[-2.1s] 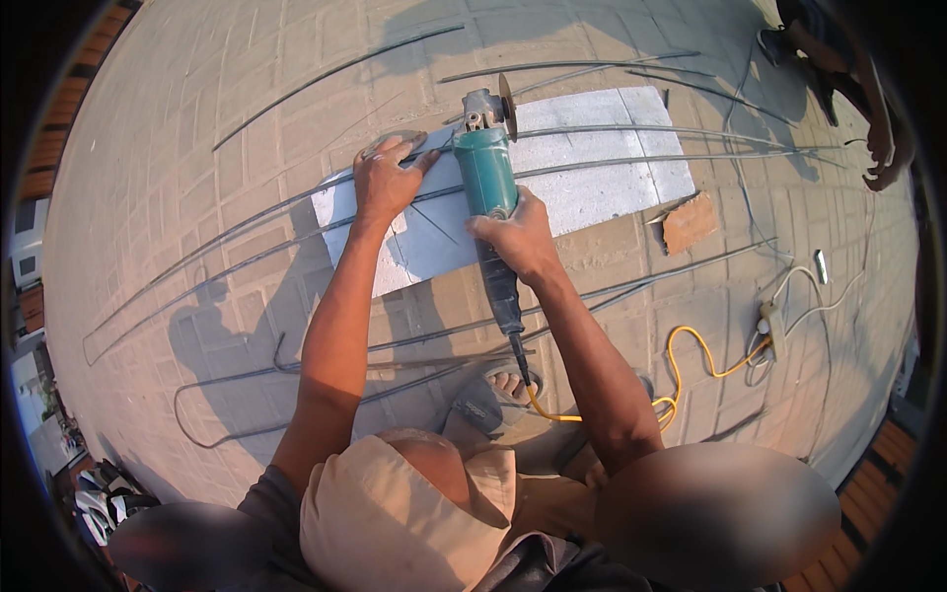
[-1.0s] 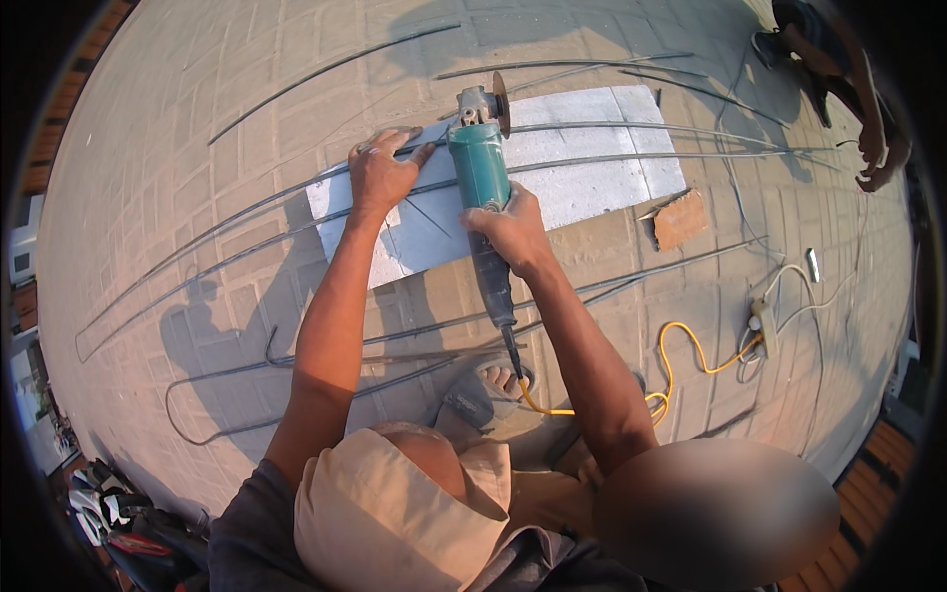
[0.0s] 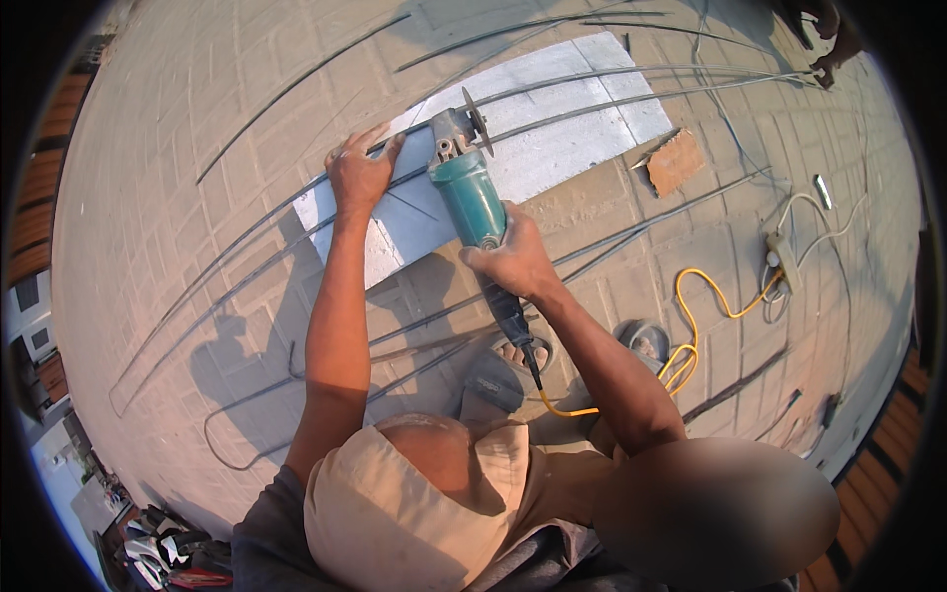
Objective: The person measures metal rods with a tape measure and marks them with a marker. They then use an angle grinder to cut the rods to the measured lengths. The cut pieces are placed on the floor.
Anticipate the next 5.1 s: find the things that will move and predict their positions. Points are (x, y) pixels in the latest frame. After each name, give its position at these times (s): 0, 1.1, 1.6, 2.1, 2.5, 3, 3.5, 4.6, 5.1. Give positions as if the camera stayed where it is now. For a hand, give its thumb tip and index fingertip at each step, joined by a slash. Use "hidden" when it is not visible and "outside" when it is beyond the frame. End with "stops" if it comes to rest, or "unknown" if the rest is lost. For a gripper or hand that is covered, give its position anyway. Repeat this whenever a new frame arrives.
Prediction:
teal angle grinder: (476, 212) (477, 211) (593, 161) (755, 215) (745, 225) (736, 234) (738, 227) (680, 132) (677, 132)
long U-bent metal rod: (411, 145) (411, 142) (475, 113) (406, 149) (416, 160) (456, 147) (528, 128) (584, 98) (582, 100)
left hand: (403, 138)/(384, 125) (397, 139)/(379, 122) (338, 167)/(332, 161) (270, 273)/(251, 226) (266, 262)/(256, 255) (285, 238)/(284, 235) (403, 182)/(389, 171) (571, 68)/(530, 41) (570, 69)/(531, 41)
right hand: (468, 253)/(480, 218) (470, 253)/(481, 218) (593, 212)/(597, 177) (755, 273)/(738, 235) (743, 270)/(727, 242) (734, 280)/(722, 244) (732, 271)/(724, 242) (687, 161)/(677, 147) (687, 164)/(674, 148)

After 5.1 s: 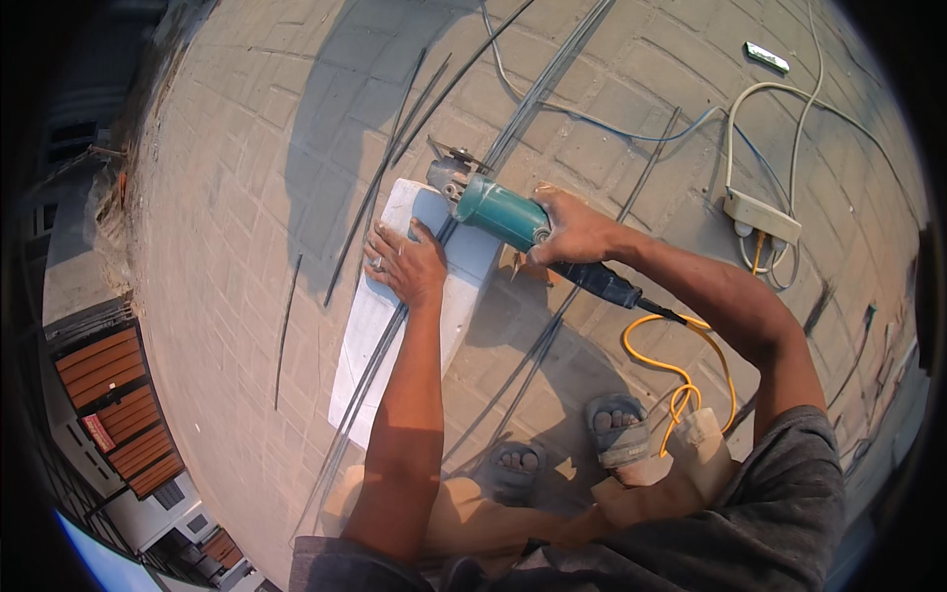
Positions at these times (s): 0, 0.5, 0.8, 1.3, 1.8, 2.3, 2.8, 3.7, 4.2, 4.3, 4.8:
right hand: (538, 256)/(531, 230) (541, 256)/(536, 235) (538, 257)/(532, 230) (532, 254)/(529, 228) (534, 255)/(533, 227) (534, 255)/(534, 228) (523, 250)/(526, 226) stops

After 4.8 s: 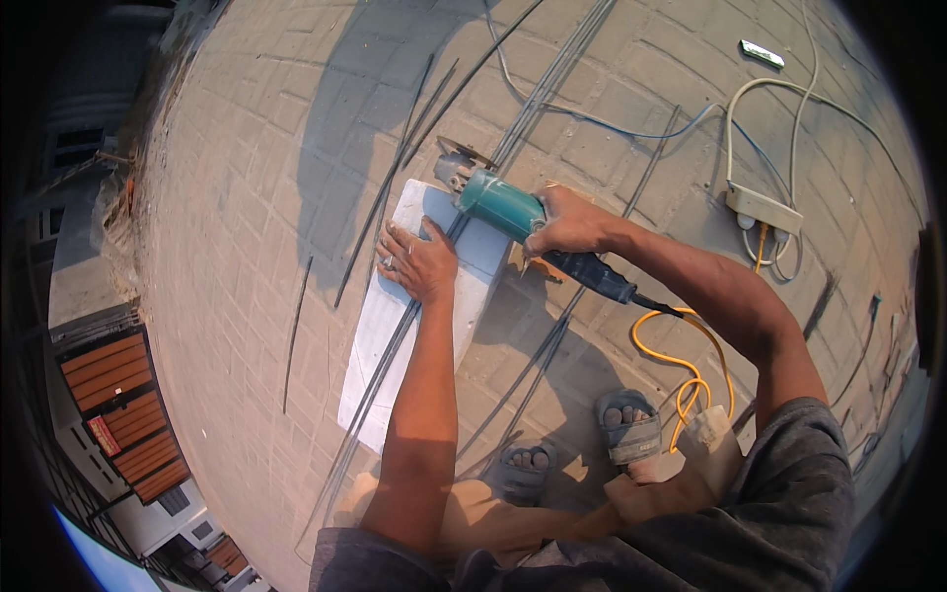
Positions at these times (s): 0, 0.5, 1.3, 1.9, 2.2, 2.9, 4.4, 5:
teal angle grinder: (513, 210) (512, 210) (511, 211) (515, 216) (519, 218) (554, 180) (523, 223) (520, 218)
long U-bent metal rod: hidden hidden (457, 226) (454, 227) (454, 227) (464, 205) (447, 243) (448, 242)
right hand: (533, 250)/(534, 228) (529, 247)/(531, 224) (531, 249)/(534, 226) (536, 254)/(531, 227) (541, 256)/(536, 229) (564, 221)/(559, 190) (542, 260)/(538, 234) (539, 257)/(538, 234)

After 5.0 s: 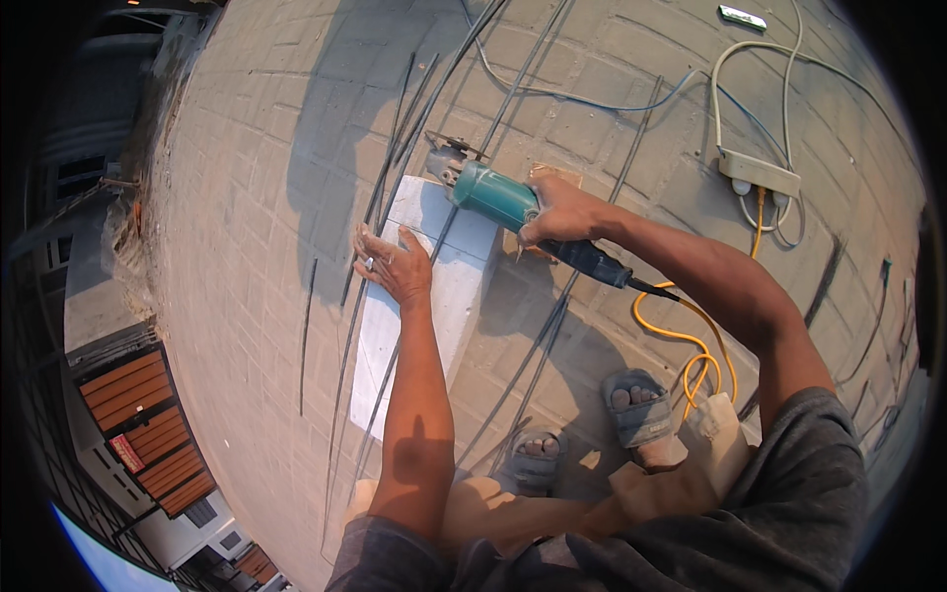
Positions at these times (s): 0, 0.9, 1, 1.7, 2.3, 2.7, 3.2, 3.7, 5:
teal angle grinder: (507, 203) (504, 199) (504, 198) (507, 202) (506, 201) (503, 200) (508, 200) (505, 200) (415, 291)
long U-bent metal rod: (444, 234) (444, 234) (444, 234) (444, 233) (444, 233) (443, 233) (445, 233) (442, 233) (371, 362)
left hand: (402, 229)/(362, 228) (395, 241)/(359, 232) (395, 240)/(358, 233) (392, 245)/(360, 232) (393, 245)/(360, 233) (392, 245)/(359, 232) (393, 247)/(360, 232) (393, 246)/(359, 232) (377, 283)/(418, 242)
right hand: (529, 238)/(528, 218) (524, 234)/(526, 214) (524, 234)/(526, 214) (528, 238)/(528, 217) (525, 234)/(528, 217) (522, 232)/(526, 216) (527, 233)/(529, 217) (526, 234)/(529, 215) (464, 306)/(430, 270)

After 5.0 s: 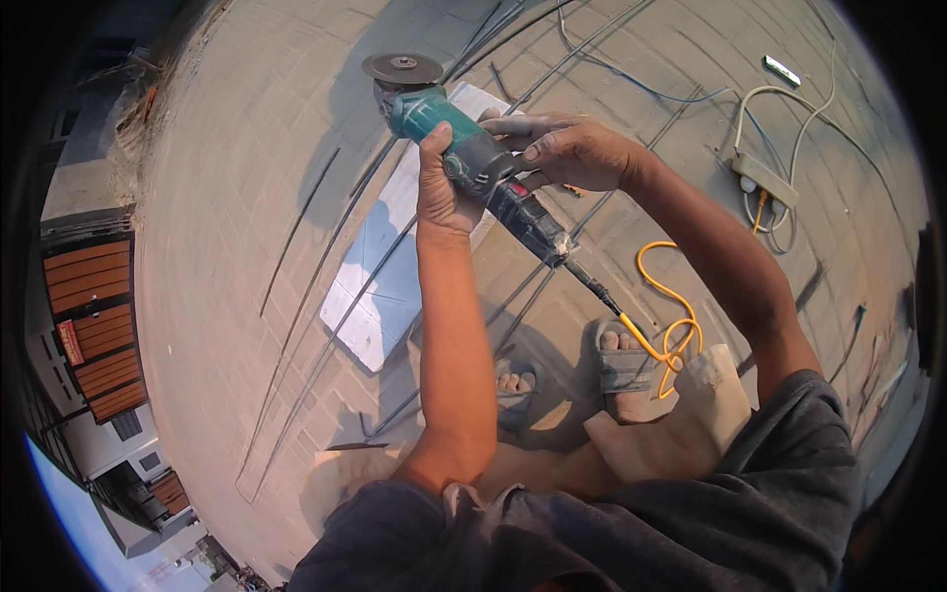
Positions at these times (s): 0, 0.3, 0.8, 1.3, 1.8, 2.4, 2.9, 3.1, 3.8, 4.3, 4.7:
teal angle grinder: (466, 151) (442, 170) (444, 176) (557, 188) (681, 220) (692, 218) stops
long U-bent metal rod: (397, 244) (397, 244) (397, 244) (397, 244) (397, 244) (397, 244) (397, 244) (397, 244) (424, 170) (416, 174) (406, 113)
left hand: (439, 127)/(476, 119) (427, 145)/(456, 134) (442, 168)/(468, 152) (572, 193)/(565, 170) (471, 209)/(450, 208) (424, 206)/(403, 183) (92, 248)/(68, 260) (292, 205)/(267, 185) (368, 242)/(347, 238) (351, 266)/(342, 265) (355, 199)/(348, 204)
right hand: (522, 156)/(482, 142) (517, 194)/(476, 193) (522, 224)/(483, 213) (563, 250)/(550, 190) (681, 256)/(694, 225) (680, 255)/(704, 234) (679, 253)/(703, 230) (700, 247)/(720, 235) (698, 148)/(711, 134) (688, 164)/(695, 148) (696, 168)/(696, 152)

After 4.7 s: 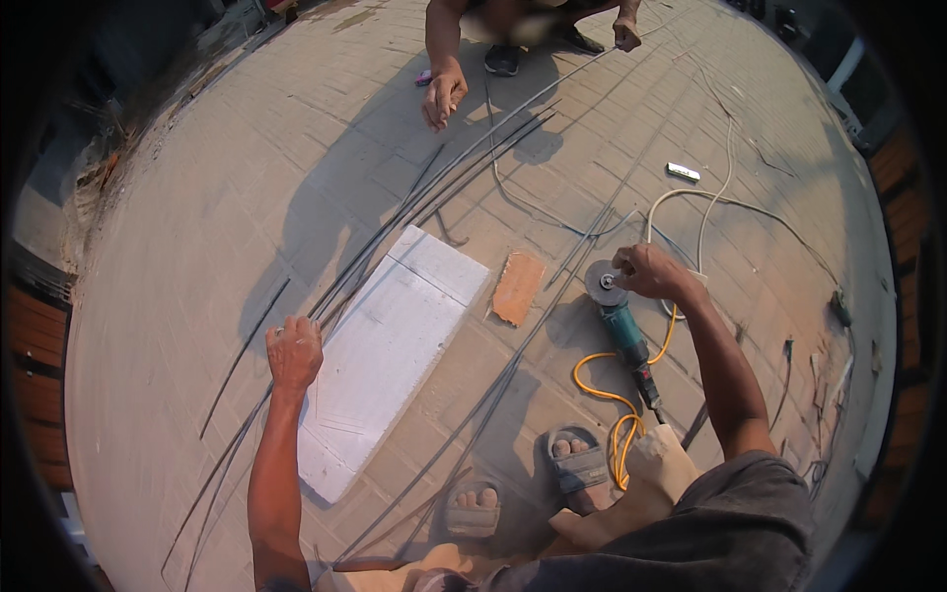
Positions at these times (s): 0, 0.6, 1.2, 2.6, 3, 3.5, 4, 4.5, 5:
long U-bent metal rod: (370, 249) (381, 203) (417, 219) (382, 136) (347, 85) (245, 148) (406, 192) (323, 131) (374, 246)
left hand: (315, 327)/(307, 331) (333, 264)/(326, 277) (357, 287)/(348, 295) (283, 266)/(278, 283) (263, 243)/(258, 267) (221, 227)/(218, 248) (338, 286)/(329, 296) (265, 237)/(262, 242) (310, 367)/(305, 371)
right hand: (621, 283)/(620, 269) (579, 366)/(580, 350) (576, 363)/(572, 345) (611, 62)/(619, 44) (553, 103)/(569, 74) (597, 170)/(587, 140) (588, 200)/(574, 171) (407, 232)/(417, 212) (317, 308)/(318, 319)

